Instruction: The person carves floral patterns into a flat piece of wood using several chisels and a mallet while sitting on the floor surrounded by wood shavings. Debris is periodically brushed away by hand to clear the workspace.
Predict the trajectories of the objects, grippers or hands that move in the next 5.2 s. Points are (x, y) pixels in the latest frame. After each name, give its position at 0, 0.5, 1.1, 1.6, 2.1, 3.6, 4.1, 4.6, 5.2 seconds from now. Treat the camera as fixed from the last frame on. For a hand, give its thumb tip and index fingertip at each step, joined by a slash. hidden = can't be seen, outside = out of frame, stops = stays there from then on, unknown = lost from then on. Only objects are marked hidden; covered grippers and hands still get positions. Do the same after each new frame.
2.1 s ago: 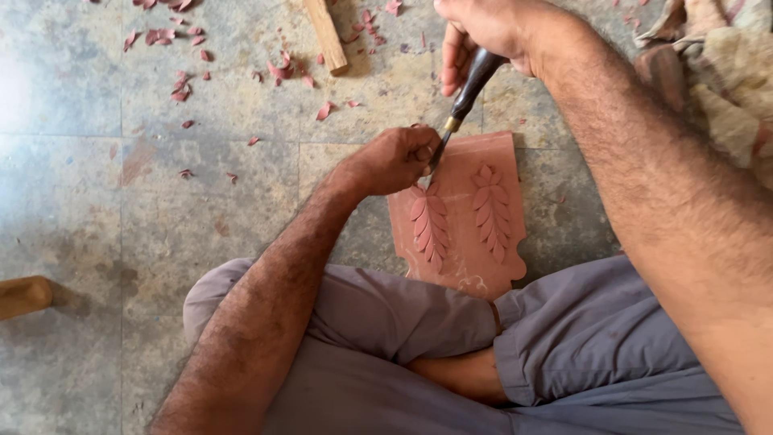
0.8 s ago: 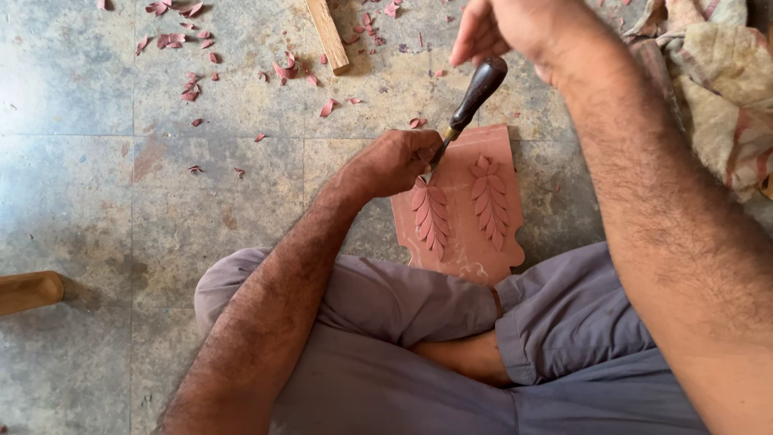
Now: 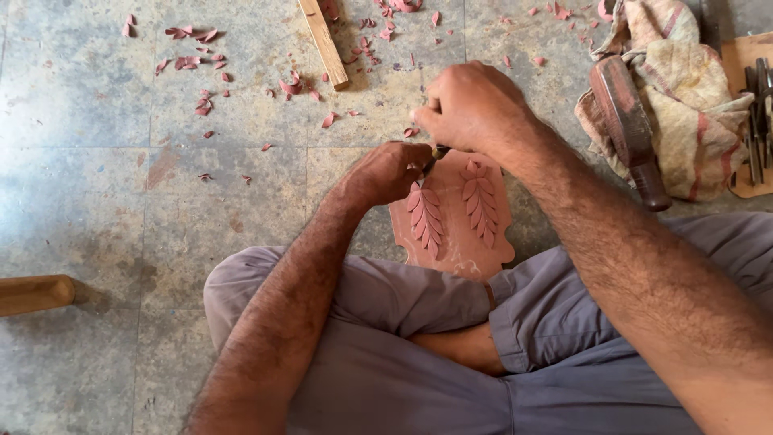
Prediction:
black-handled chisel with brass ferrule: (440, 150) (470, 169) (473, 208) (464, 220) (468, 215) (458, 224) (452, 217) (452, 217) (477, 190)
left hand: (416, 171)/(424, 167) (402, 174)/(394, 163) (404, 193)/(403, 201) (436, 195)/(448, 212) (439, 196)/(451, 210) (434, 195)/(447, 211) (431, 195)/(446, 210) (429, 195)/(444, 211) (430, 204)/(440, 211)
right hand: (419, 115)/(444, 126) (482, 154)/(490, 158) (488, 228)/(483, 204) (473, 236)/(468, 210) (475, 233)/(470, 208) (459, 233)/(456, 209) (458, 233)/(454, 211) (456, 232)/(453, 209) (482, 209)/(478, 191)

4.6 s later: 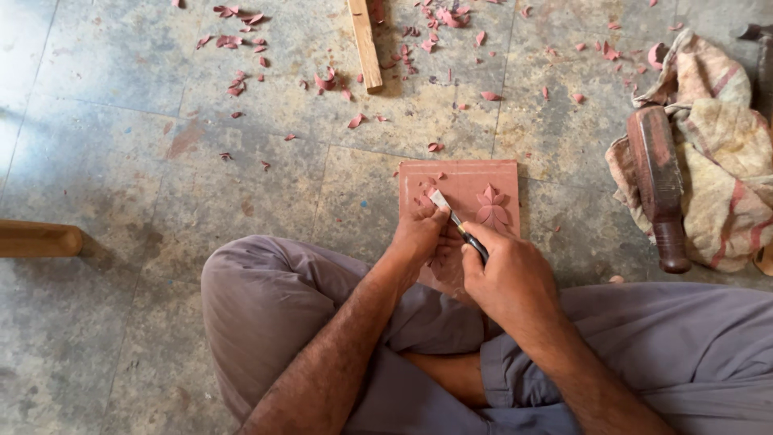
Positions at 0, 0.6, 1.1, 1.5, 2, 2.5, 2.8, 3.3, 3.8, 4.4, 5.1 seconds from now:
black-handled chisel with brass ferrule: (463, 230) (493, 208) (491, 206) (458, 233) (436, 250) (434, 252) (433, 252) (428, 251) (422, 242) (425, 244) (415, 254)
left hand: (444, 204)/(455, 222) (443, 213)/(452, 222) (438, 218)/(436, 193) (424, 199)/(426, 213) (430, 211)/(421, 224) (430, 204)/(419, 224) (430, 204)/(420, 221) (428, 206)/(421, 220) (432, 198)/(422, 216) (434, 196)/(423, 215) (424, 204)/(417, 220)
right hand: (464, 245)/(466, 223) (495, 227)/(494, 209) (498, 224)/(500, 203) (463, 255)/(463, 232) (433, 260)/(434, 234) (435, 259)/(431, 237) (435, 259)/(431, 237) (427, 257)/(428, 232) (424, 245)/(429, 219) (424, 251)/(426, 223) (422, 253)/(422, 230)

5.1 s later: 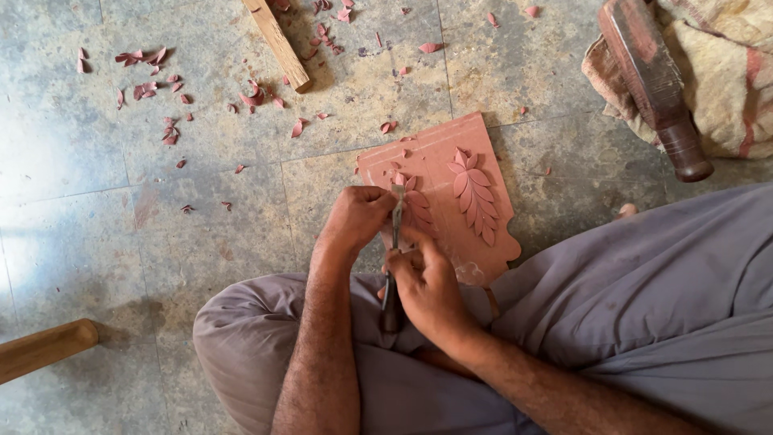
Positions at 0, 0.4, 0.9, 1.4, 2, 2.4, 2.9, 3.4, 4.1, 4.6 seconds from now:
black-handled chisel with brass ferrule: (394, 254) (398, 247) (398, 244) (397, 245) (396, 239) (396, 238) (390, 235) (392, 238) (394, 231) (395, 218)
left hand: (393, 196)/(393, 214) (390, 196)/(390, 211) (393, 196)/(391, 213) (390, 194)/(390, 209) (390, 193)/(390, 208) (389, 192)/(389, 208) (388, 188)/(386, 208) (388, 192)/(383, 210) (391, 189)/(387, 206) (392, 179)/(391, 193)
right hand: (393, 256)/(393, 227) (391, 243)/(401, 213) (391, 242)/(395, 211) (389, 245)/(393, 210) (387, 235)/(392, 204) (386, 236)/(391, 205) (383, 232)/(385, 204) (384, 233)/(389, 203) (385, 229)/(394, 196) (387, 215)/(389, 186)

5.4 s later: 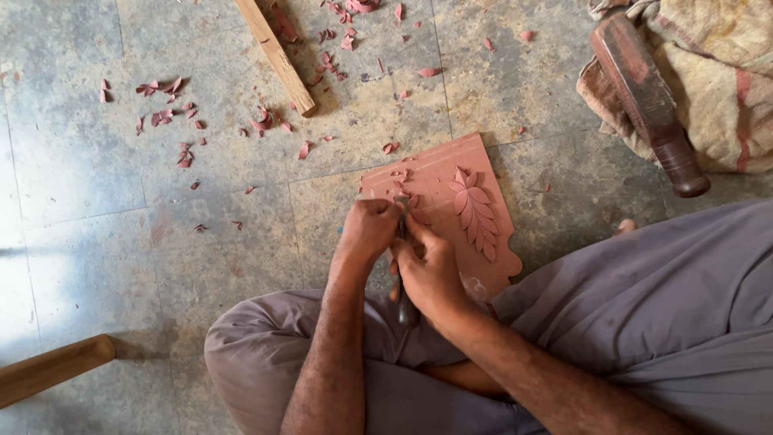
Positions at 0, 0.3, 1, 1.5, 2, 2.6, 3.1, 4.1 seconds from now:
black-handled chisel with brass ferrule: (402, 243) (406, 247) (404, 243) (402, 237) (402, 239) (457, 207) (454, 232) (411, 248)
left hand: (398, 206)/(398, 222) (399, 212)/(400, 230) (400, 210)/(401, 229) (395, 205)/(400, 219) (396, 207)/(400, 225) (399, 210)/(398, 198) (407, 224)/(403, 204) (404, 208)/(402, 224)
right hand: (394, 241)/(392, 214) (399, 247)/(398, 220) (396, 246)/(392, 224) (393, 237)/(382, 227) (393, 240)/(382, 230) (444, 196)/(447, 169) (441, 223)/(446, 199) (398, 245)/(399, 216)

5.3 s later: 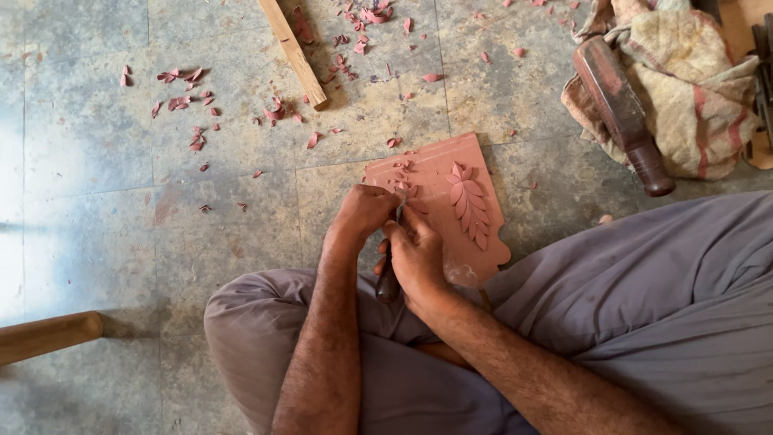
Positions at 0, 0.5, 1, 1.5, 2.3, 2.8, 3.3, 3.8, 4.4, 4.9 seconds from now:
black-handled chisel with brass ferrule: (395, 232) (397, 230) (397, 229) (397, 232) (386, 173) (350, 153) (345, 157) (344, 160) (352, 167) (354, 158)
left hand: (401, 196)/(395, 210) (399, 197)/(395, 211) (397, 196)/(394, 209) (394, 201)/(391, 215) (365, 186)/(367, 167) (379, 176)/(373, 171) (372, 175)/(368, 173) (376, 178)/(367, 172) (370, 176)/(365, 165) (380, 174)/(373, 173)
right hand: (387, 226)/(387, 205) (390, 222)/(385, 207) (390, 218)/(385, 203) (387, 224)/(382, 210) (398, 180)/(386, 168) (310, 128)/(297, 122) (220, 128)/(270, 135) (246, 129)/(269, 133) (245, 143)/(273, 151) (338, 115)/(333, 119)

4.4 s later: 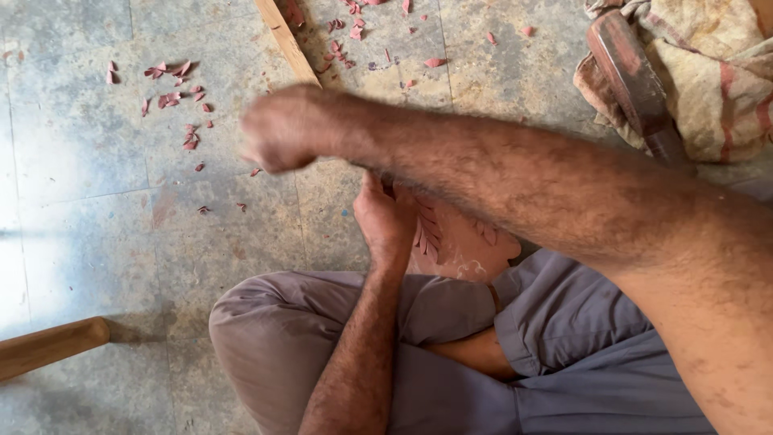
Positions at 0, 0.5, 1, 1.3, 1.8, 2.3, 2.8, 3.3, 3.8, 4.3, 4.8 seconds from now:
black-handled chisel with brass ferrule: (376, 172) (378, 162) (536, 135) (578, 132) (544, 135) (521, 151) (418, 265) (419, 262) stops
left hand: (396, 182)/(390, 170) (406, 179)/(399, 178) (413, 211)/(404, 185) (412, 219)/(415, 195) (414, 233)/(419, 227) (425, 242)/(429, 228) (410, 218)/(407, 235) stops
right hand: (262, 150)/(293, 158) (360, 116)/(355, 120) (566, 106)/(569, 104) (601, 152)/(583, 137) (572, 152)/(552, 145) (532, 166)/(521, 168) (425, 275)/(408, 269) (418, 270)/(418, 236) stops

